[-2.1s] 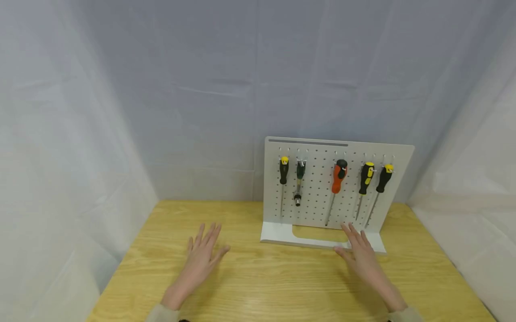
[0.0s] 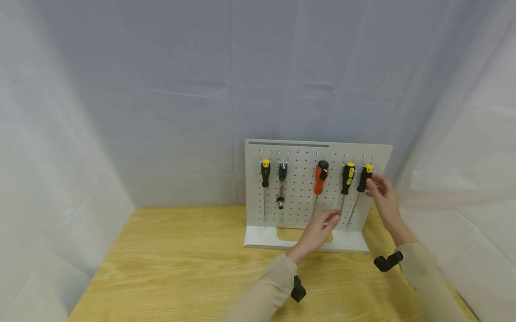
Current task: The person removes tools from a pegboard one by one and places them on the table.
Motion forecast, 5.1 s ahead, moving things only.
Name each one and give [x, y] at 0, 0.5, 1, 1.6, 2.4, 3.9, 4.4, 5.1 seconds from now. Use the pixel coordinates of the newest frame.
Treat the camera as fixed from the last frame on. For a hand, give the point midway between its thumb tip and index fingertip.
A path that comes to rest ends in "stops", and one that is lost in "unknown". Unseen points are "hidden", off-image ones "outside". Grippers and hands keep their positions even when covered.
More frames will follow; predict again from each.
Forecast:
long black screwdriver with yellow cap: [362, 189] [362, 189] [364, 191] [365, 194] [370, 197] [350, 210] [339, 218] [322, 236]
left hand: [330, 212] [344, 208] [346, 216] [350, 219] [354, 223] [337, 238] [328, 248] [314, 266]
right hand: [358, 178] [357, 179] [357, 179] [358, 180] [362, 183] [343, 192] [333, 198] [316, 215]

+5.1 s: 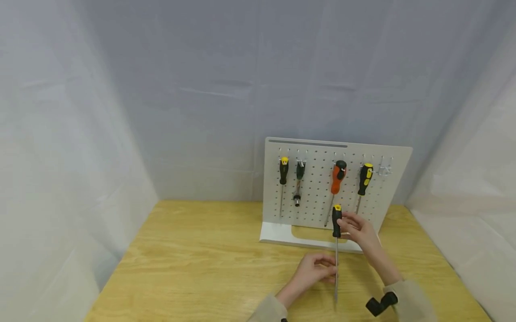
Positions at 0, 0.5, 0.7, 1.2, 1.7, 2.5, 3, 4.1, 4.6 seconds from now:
long black screwdriver with yellow cap: [337, 234] [329, 250] [327, 257] [319, 268] [319, 273] stops
left hand: [328, 263] [323, 277] [321, 285] [317, 294] [316, 298] [316, 296] [316, 295] [311, 283] [306, 266]
right hand: [331, 214] [321, 229] [319, 236] [310, 248] [307, 252] [307, 256] [307, 255] [310, 253] [318, 243]

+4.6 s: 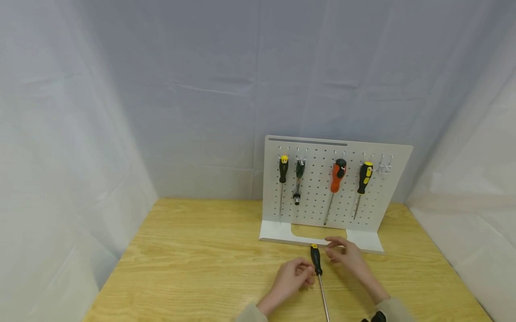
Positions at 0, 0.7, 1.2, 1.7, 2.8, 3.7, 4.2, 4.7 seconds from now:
screwdriver with black and yellow patterned handle: [361, 190] [361, 190] [361, 190] [361, 190] [360, 190] [363, 194] [367, 197] [370, 199]
left hand: [306, 265] [310, 243] [320, 229] [327, 218] [337, 208] [346, 209] [351, 213] [355, 216]
right hand: [317, 241] [346, 210] [360, 190] [359, 180] [356, 177] [359, 178] [362, 180] [364, 181]

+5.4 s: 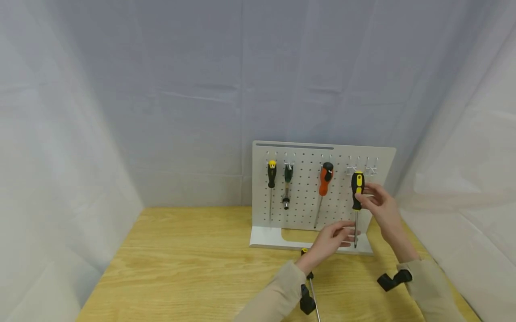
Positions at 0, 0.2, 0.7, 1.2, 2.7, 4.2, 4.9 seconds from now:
screwdriver with black and yellow patterned handle: [356, 207] [353, 209] [338, 217] [323, 226] [296, 254] [286, 279] [287, 279]
left hand: [343, 223] [341, 226] [330, 236] [317, 245] [290, 273] [282, 297] [282, 296]
right hand: [348, 189] [344, 191] [331, 198] [317, 205] [289, 231] [277, 255] [278, 254]

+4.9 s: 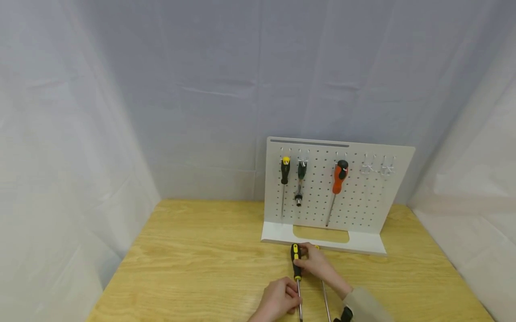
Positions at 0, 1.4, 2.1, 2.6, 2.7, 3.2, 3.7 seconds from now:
left hand: [293, 291] [291, 288] [294, 270] [299, 249] [301, 245] [305, 228] [305, 217]
right hand: [289, 251] [290, 252] [301, 237] [324, 204] [329, 197] [336, 181] [333, 175]

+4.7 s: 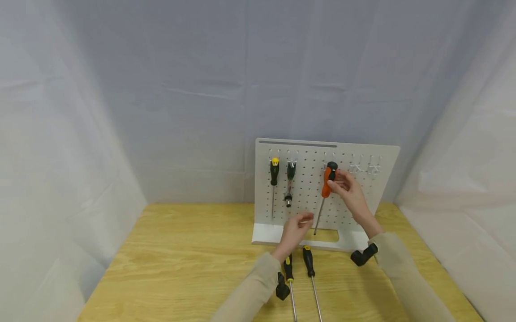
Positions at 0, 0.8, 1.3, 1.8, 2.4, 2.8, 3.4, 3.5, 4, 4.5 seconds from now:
screwdriver with orange and black handle: [326, 194] [329, 198] [330, 200] [331, 202] [330, 206] [321, 213] [305, 222] [303, 224] [289, 234] [279, 248]
left hand: [305, 216] [316, 225] [317, 229] [318, 230] [317, 235] [309, 244] [294, 253] [291, 255] [281, 267] [274, 279]
right hand: [323, 176] [325, 176] [326, 178] [327, 179] [326, 183] [317, 188] [302, 195] [300, 197] [284, 207] [272, 220]

